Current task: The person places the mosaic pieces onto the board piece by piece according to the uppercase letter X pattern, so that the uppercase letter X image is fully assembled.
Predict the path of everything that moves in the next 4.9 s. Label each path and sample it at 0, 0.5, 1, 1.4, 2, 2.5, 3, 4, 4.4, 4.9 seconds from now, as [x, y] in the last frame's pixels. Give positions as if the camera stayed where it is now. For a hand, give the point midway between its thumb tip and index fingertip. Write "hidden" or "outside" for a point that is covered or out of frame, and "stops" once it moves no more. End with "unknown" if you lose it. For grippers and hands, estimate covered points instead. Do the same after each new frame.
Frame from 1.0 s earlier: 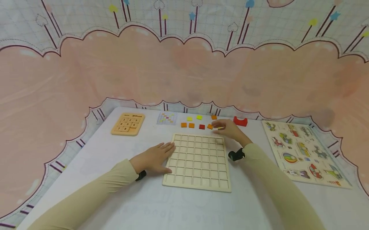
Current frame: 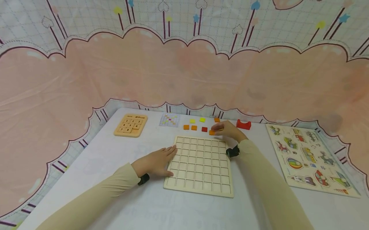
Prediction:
orange square tile: [212, 133] [211, 134] [210, 134] [209, 135] [209, 133] [200, 132] [191, 139] [187, 145] stops
right hand: [209, 131] [208, 132] [206, 134] [206, 135] [206, 134] [198, 134] [189, 141] [184, 146] stops

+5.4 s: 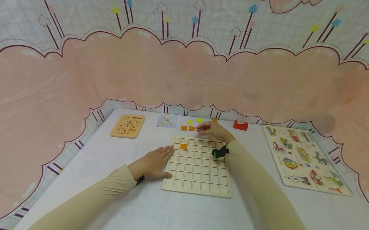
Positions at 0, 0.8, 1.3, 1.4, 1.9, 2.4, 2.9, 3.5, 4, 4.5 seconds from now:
orange square tile: [191, 128] [191, 129] [191, 133] [191, 133] [190, 134] [190, 134] [192, 134] [192, 146] [191, 151] [191, 152]
right hand: [193, 132] [187, 128] [187, 132] [188, 131] [187, 134] [188, 134] [189, 136] [189, 148] [188, 153] [188, 154]

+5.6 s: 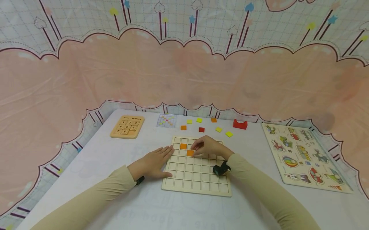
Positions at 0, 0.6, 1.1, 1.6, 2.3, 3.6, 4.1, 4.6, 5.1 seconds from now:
red square tile: [202, 130] [202, 130] [202, 130] [201, 129] [199, 132] [197, 133] [197, 144] [199, 154] [198, 159]
right hand: [188, 152] [193, 141] [197, 128] [197, 129] [197, 133] [194, 135] [195, 145] [196, 155] [195, 161]

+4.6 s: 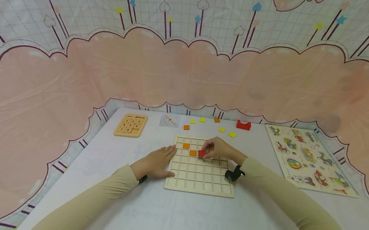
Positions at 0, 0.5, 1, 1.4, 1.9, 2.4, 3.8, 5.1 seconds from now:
right hand: [199, 155] [198, 161] [198, 161] [198, 161] [198, 161] [197, 160] [192, 133] [191, 131]

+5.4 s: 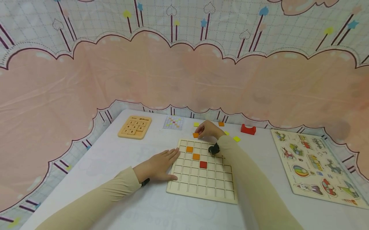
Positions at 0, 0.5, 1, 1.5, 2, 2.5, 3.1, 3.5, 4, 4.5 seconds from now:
orange square tile: [196, 135] [198, 136] [207, 144] [213, 159] [212, 173] stops
right hand: [193, 136] [196, 136] [204, 146] [210, 161] [210, 173] [210, 174] [211, 169] [221, 152] [231, 140] [233, 138]

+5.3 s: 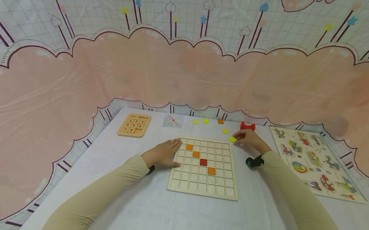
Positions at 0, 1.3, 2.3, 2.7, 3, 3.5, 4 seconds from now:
yellow square tile: [233, 139] [231, 136] [214, 153] [211, 155] stops
right hand: [229, 140] [228, 138] [210, 154] [208, 156] [208, 157] [208, 156] [214, 142]

